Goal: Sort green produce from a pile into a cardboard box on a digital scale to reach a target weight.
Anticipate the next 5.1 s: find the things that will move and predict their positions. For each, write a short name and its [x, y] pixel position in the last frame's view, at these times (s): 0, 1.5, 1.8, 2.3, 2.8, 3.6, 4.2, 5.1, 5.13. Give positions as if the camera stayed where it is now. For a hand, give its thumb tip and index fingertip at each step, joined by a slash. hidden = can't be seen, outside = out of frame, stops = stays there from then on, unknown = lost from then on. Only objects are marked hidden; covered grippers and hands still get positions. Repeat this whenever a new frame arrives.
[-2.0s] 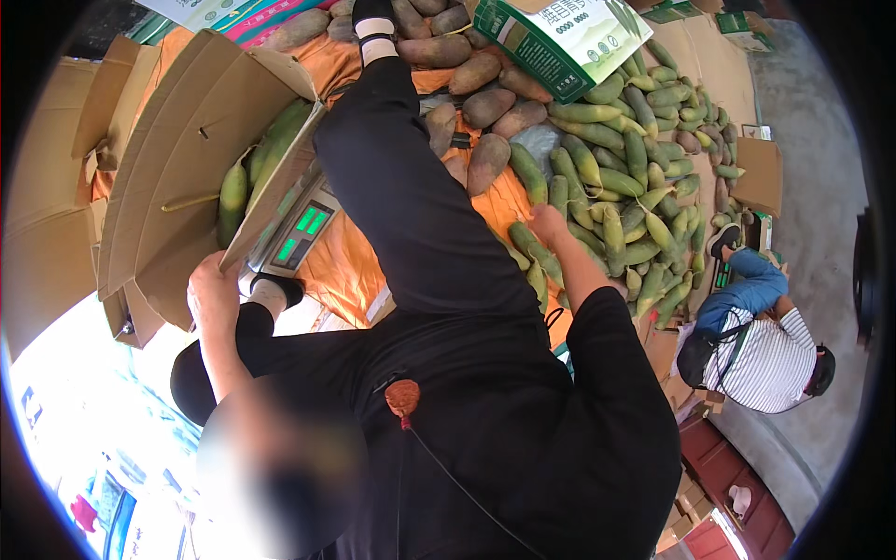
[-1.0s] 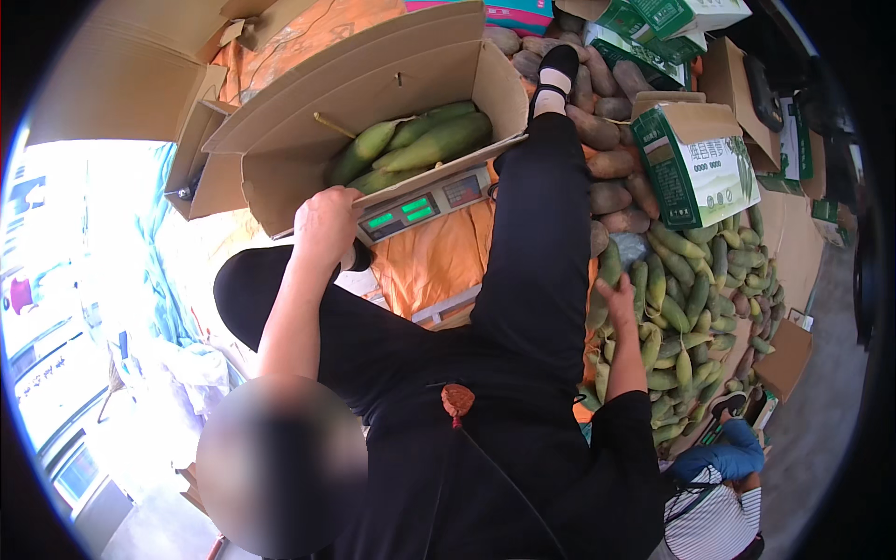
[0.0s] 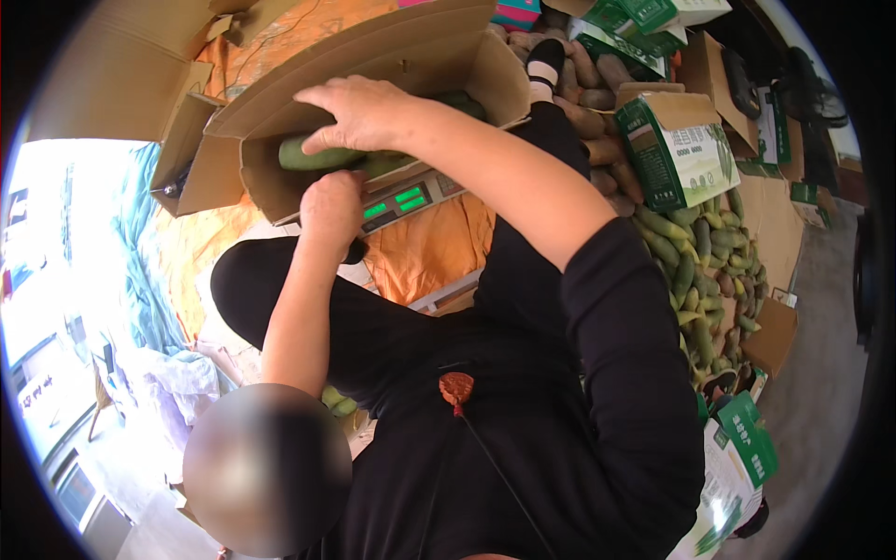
green radish: [319, 151] [356, 137] stops
green radish: hidden [592, 247] [590, 246] [599, 251] [588, 59] [389, 160] stops
left hand: [362, 196]/[360, 182] [337, 212]/[332, 186] [337, 213]/[334, 191] [330, 209]/[328, 210] [331, 208]/[328, 208] [336, 211]/[332, 193] [332, 207]/[334, 185] stops
right hand: [313, 147]/[310, 98] [592, 257]/[609, 246] [583, 259]/[603, 255] [589, 265]/[604, 259] [602, 104]/[619, 48] [554, 93]/[553, 68] [536, 271]/[536, 275] [570, 281]/[573, 275] [573, 284]/[575, 276]

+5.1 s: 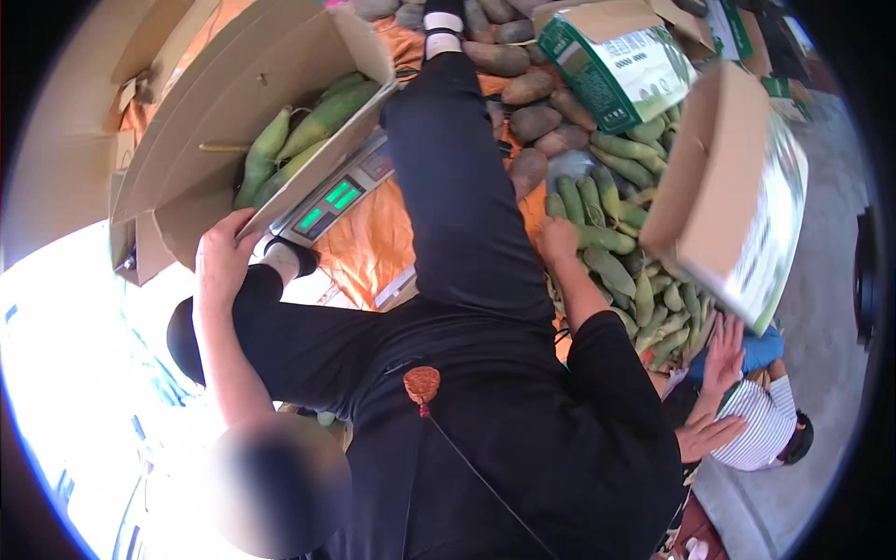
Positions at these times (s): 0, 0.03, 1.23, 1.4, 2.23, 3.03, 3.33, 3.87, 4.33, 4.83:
green and white cardboard gift box: [728, 189] [728, 189] [728, 189] [728, 189] [622, 130] outside stops
green radish: hidden hidden [584, 238] [584, 238] [584, 238] [584, 238] [584, 238] [589, 240] [591, 238] [564, 194]
right hand: [539, 231]/[541, 224] [543, 234]/[544, 225] [633, 228]/[631, 224] [694, 212]/[695, 210] [740, 149]/[739, 150] [690, 71]/[690, 72] [631, 150]/[633, 145] [571, 246]/[566, 225] [569, 236]/[562, 224] [572, 194]/[578, 163]

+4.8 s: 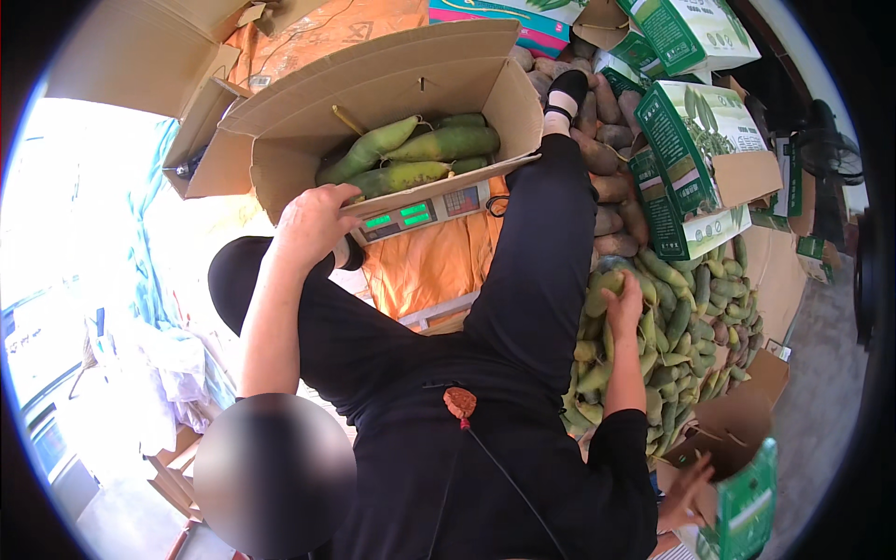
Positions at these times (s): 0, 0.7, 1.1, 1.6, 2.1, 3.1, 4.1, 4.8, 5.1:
green and white cardboard gift box: [385, 129] [385, 129] [385, 129] [391, 133] [389, 136] [300, 112] [319, 385] [299, 376] [299, 376]
green radish: [603, 291] [532, 79] [407, 152] [430, 151] [430, 151] [430, 151] hidden hidden hidden
left hand: [354, 222]/[354, 193] [358, 217]/[352, 188] [345, 200]/[339, 178] [278, 164]/[266, 139] [279, 178]/[260, 193] [207, 193]/[204, 200] [265, 396]/[259, 393] [190, 370]/[185, 366] [165, 311]/[159, 303]
right hand: [607, 293]/[623, 268] [540, 103]/[568, 31] [418, 109]/[423, 73] [518, 97]/[523, 88] [521, 109]/[538, 108] [425, 60]/[447, 61] [313, 341]/[310, 338] [558, 51]/[563, 44] [674, 91]/[695, 91]

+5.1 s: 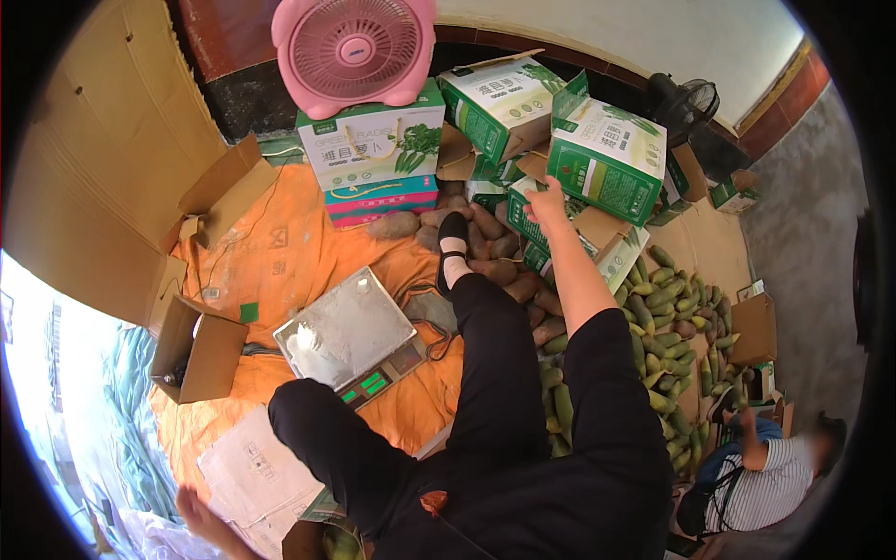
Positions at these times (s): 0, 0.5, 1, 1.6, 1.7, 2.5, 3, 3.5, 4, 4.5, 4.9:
green and white cardboard gift box: [606, 154] [608, 144] [641, 167] [659, 208] [639, 201] [300, 326] [308, 293] [347, 318] [338, 329] [323, 321] [321, 323]
green radish: hidden hidden hidden hidden hidden hidden hidden hidden [566, 404] [573, 370] [484, 263]
left hand: [191, 494]/[184, 488] [323, 347]/[324, 335] [320, 350]/[321, 342] [320, 345]/[321, 338] [317, 340]/[320, 334] [277, 317]/[282, 299] [304, 348]/[303, 332] [331, 383]/[328, 359] [322, 408]/[314, 375] [312, 394]/[319, 383] [315, 397]/[321, 387]
right hand: [524, 191]/[543, 176] [538, 181]/[563, 172] [623, 193]/[630, 196] [678, 280]/[677, 281] [663, 288]/[665, 284] [416, 393]/[403, 371] [574, 303]/[569, 290] [567, 378]/[574, 372] [563, 427]/[580, 410] [574, 392]/[586, 376] [503, 314]/[495, 270]

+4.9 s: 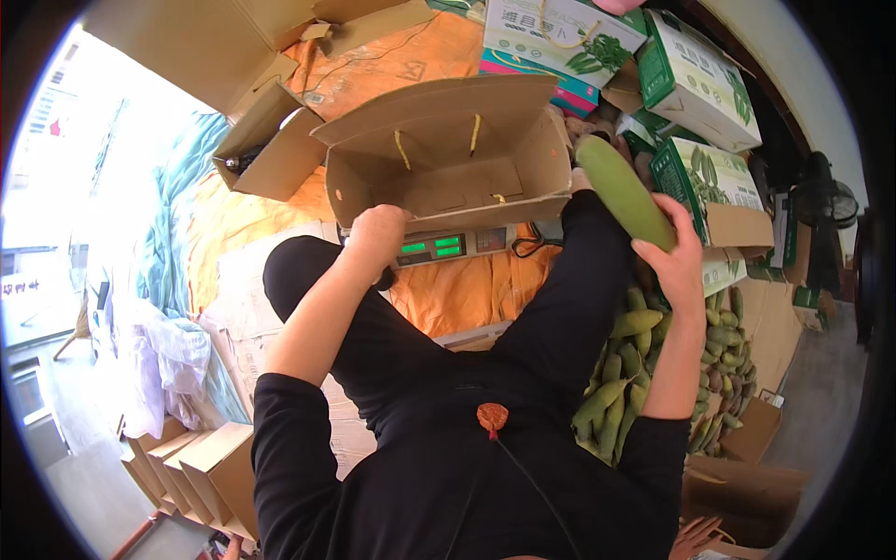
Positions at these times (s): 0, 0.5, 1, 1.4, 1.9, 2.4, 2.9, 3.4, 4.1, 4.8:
green radish: [624, 193] [441, 198] [458, 186] stops
green radish: hidden hidden hidden [600, 356] [633, 310] [674, 236] [503, 159] [478, 170] stops
left hand: [394, 229]/[404, 223] [405, 235]/[409, 229] [388, 225]/[400, 220] [388, 226]/[401, 218] [404, 234]/[403, 233] [409, 232]/[411, 228] [412, 233]/[413, 228] [402, 229]/[403, 229] [416, 126]/[381, 95] [333, 107]/[295, 76]
right hand: [640, 247]/[654, 202] [466, 200]/[453, 177] [647, 208]/[648, 190] [599, 325]/[614, 322] [581, 274]/[572, 269] [697, 254]/[711, 242] [531, 157]/[539, 129] [644, 187]/[644, 174] [609, 269]/[610, 268] [623, 332]/[632, 327]

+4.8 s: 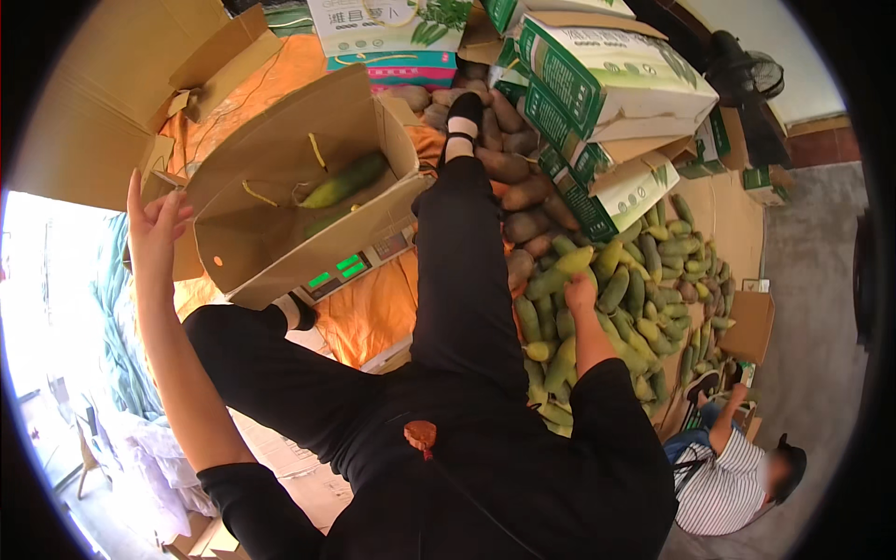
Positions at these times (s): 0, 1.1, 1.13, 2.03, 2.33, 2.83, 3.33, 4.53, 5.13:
green radish: [560, 272] [569, 255] [567, 254] [337, 159] [298, 220] [298, 220] [298, 220] hidden hidden
green radish: hidden hidden hidden hidden hidden [566, 271] [579, 261] hidden [399, 101]
left hand: [174, 191]/[142, 173] [277, 292]/[282, 277] [276, 291]/[282, 278] [286, 276]/[292, 265] [285, 277]/[291, 267] [267, 285]/[277, 266] [269, 280]/[276, 263] [320, 227]/[317, 219] [324, 233]/[321, 224]
right hand: [567, 285]/[575, 277] [562, 246]/[580, 235] [560, 247]/[577, 235] [361, 149]/[368, 101] [334, 172]/[334, 155] [566, 193]/[568, 185] [583, 274]/[590, 262] [376, 146]/[366, 125] [429, 67]/[421, 46]

